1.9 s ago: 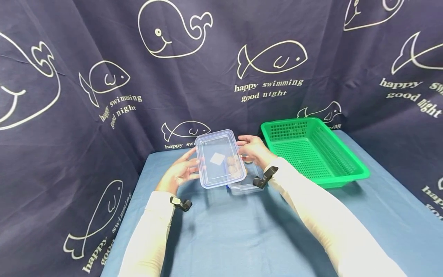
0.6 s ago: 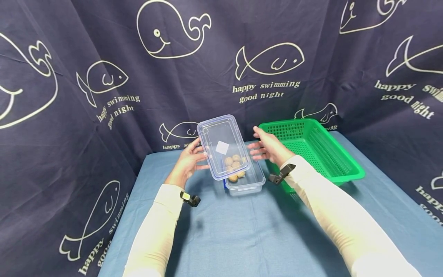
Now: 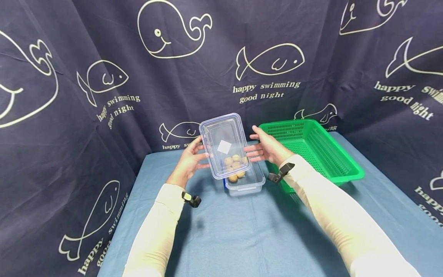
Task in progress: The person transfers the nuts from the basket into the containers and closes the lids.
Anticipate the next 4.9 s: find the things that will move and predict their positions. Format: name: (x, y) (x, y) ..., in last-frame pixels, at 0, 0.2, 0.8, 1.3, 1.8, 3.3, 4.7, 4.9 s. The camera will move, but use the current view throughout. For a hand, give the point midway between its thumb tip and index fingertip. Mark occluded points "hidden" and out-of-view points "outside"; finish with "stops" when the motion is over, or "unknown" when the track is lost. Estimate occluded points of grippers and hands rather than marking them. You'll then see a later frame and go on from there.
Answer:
clear plastic lid with diamond label: (225, 146) (226, 146) (228, 146) (232, 149) (232, 154) (234, 157) (241, 163) (241, 164)
left hand: (210, 145) (211, 146) (213, 150) (214, 153) (214, 150) (210, 145) (225, 151) (227, 152)
right hand: (255, 132) (254, 131) (253, 137) (254, 144) (254, 149) (256, 149) (262, 152) (262, 153)

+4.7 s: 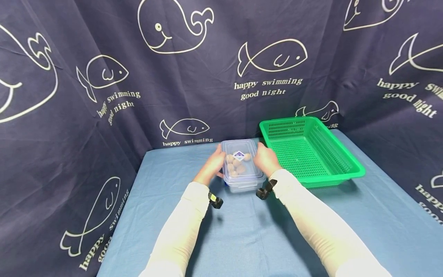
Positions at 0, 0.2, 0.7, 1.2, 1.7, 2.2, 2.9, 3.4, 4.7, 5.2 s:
clear plastic lid with diamond label: (242, 160) (242, 161) (241, 161) (240, 162) (233, 159) stops
clear plastic container with walnuts: (243, 168) (243, 168) (242, 168) (240, 168) (233, 165) stops
left hand: (226, 149) (228, 150) (233, 156) (232, 157) (226, 154) stops
right hand: (263, 150) (263, 150) (260, 155) (257, 156) (250, 153) (249, 153) (249, 152) (251, 150) stops

